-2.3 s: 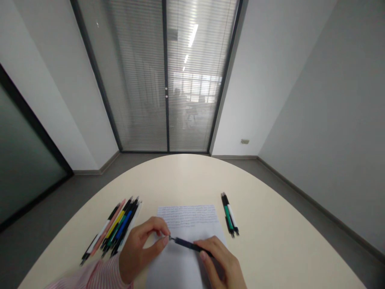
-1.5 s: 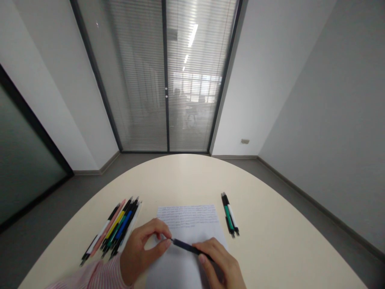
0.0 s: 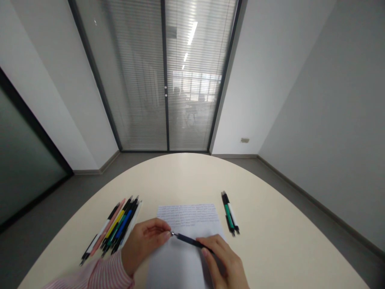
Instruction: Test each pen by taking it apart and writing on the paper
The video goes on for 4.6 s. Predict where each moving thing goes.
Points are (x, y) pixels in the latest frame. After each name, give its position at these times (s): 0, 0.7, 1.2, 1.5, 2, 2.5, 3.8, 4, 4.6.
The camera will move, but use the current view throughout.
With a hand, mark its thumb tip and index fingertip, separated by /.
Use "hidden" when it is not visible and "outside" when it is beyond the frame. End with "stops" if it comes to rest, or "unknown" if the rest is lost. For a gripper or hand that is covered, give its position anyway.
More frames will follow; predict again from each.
dark navy pen: (196, 243) (194, 248) (194, 248) (195, 250) (194, 251) (195, 249) (193, 254) (193, 257) (192, 248)
left hand: (171, 235)/(168, 231) (173, 240)/(171, 237) (172, 241)/(171, 241) (171, 237)/(169, 249) (171, 239)/(168, 253) (172, 245)/(172, 244) (171, 243)/(165, 270) (172, 241)/(162, 277) (173, 246)/(175, 243)
right hand: (205, 250)/(196, 242) (198, 252)/(198, 251) (201, 252)/(197, 252) (201, 255)/(197, 253) (200, 256)/(197, 255) (201, 254)/(199, 255) (200, 257)/(197, 256) (203, 256)/(201, 269) (202, 254)/(198, 251)

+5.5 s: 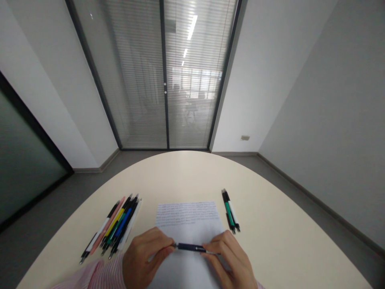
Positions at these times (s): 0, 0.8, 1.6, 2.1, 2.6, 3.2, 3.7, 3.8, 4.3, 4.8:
dark navy pen: (197, 249) (198, 251) (200, 251) (206, 240) (220, 209) (220, 209) (207, 210) (208, 208) (217, 210) (211, 214)
left hand: (171, 245)/(176, 250) (172, 247)/(177, 248) (172, 245)/(177, 248) (179, 259)/(182, 241) (175, 247)/(177, 256) (172, 249)/(178, 256) stops
right hand: (208, 252)/(204, 254) (204, 253)/(203, 253) (207, 248)/(208, 252) (218, 229)/(216, 230) (233, 185)/(231, 205) (230, 184)/(222, 199) (208, 193)/(196, 207) (198, 202)/(197, 208) (195, 208)/(202, 216) (194, 212)/(202, 222)

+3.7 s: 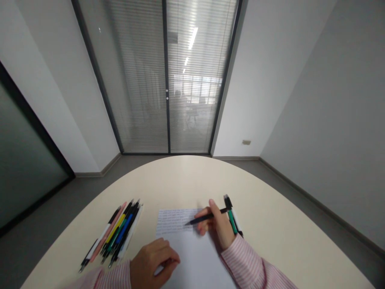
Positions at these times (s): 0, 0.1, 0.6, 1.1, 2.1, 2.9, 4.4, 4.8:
dark navy pen: (208, 217) (210, 215) (219, 217) (213, 221) (213, 219) (229, 219) (255, 206) (239, 213)
right hand: (210, 199)/(198, 214) (199, 208)/(199, 215) (196, 214)/(204, 223) (195, 219)/(204, 229) (198, 217)/(205, 227) (208, 203)/(201, 214) (262, 216)/(263, 216) (248, 225)/(248, 227)

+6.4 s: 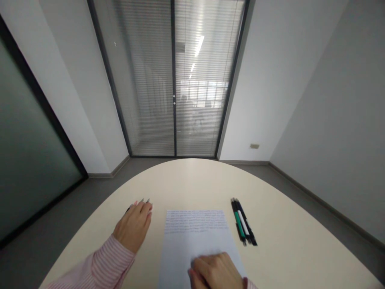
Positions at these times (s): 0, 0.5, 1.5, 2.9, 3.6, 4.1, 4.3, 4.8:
white pen barrel: (153, 219) (162, 212) (195, 234) (197, 236) (197, 234) (198, 243) (199, 246) (201, 250)
white pen grip section: hidden hidden (180, 232) (180, 235) (179, 233) (181, 237) (182, 238) (182, 242)
left hand: (151, 214)/(154, 214) (159, 218)/(161, 210) (175, 236)/(174, 232) (172, 236)/(175, 237) (173, 238)/(176, 230) (174, 240)/(178, 233) (173, 238)/(176, 236) (178, 245)/(178, 236)
right hand: (196, 272)/(200, 280) (196, 272)/(200, 280) (208, 231)/(205, 234) (209, 228)/(206, 236) (210, 228)/(207, 235) (202, 242)/(200, 239) (204, 241)/(196, 242) (199, 251)/(192, 247)

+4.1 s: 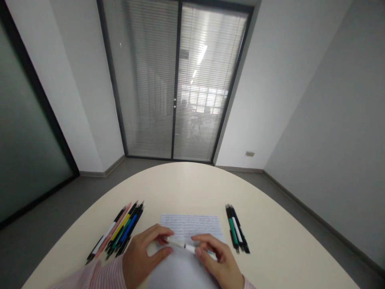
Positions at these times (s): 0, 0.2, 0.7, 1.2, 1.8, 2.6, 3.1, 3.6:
white pen barrel: (192, 249) (193, 251) (194, 256) (200, 255) (202, 256) (205, 254) (204, 259) (211, 246)
white pen grip section: (175, 242) (176, 243) (176, 247) (175, 246) (177, 245) (175, 240) (176, 248) (164, 240)
thin black ink refill: hidden hidden hidden hidden (189, 250) (189, 246) (189, 254) (196, 231)
left hand: (168, 245)/(172, 237) (167, 242)/(170, 241) (171, 250)/(172, 240) (171, 246)/(172, 243) (171, 246)/(170, 242) (172, 244)/(170, 237) (174, 250)/(173, 246) (169, 236)/(168, 235)
right hand: (196, 248)/(194, 244) (198, 246)/(189, 248) (193, 257)/(186, 252) (194, 254)/(190, 255) (195, 254)/(191, 259) (196, 250)/(193, 256) (195, 256)/(193, 264) (202, 239)/(199, 241)

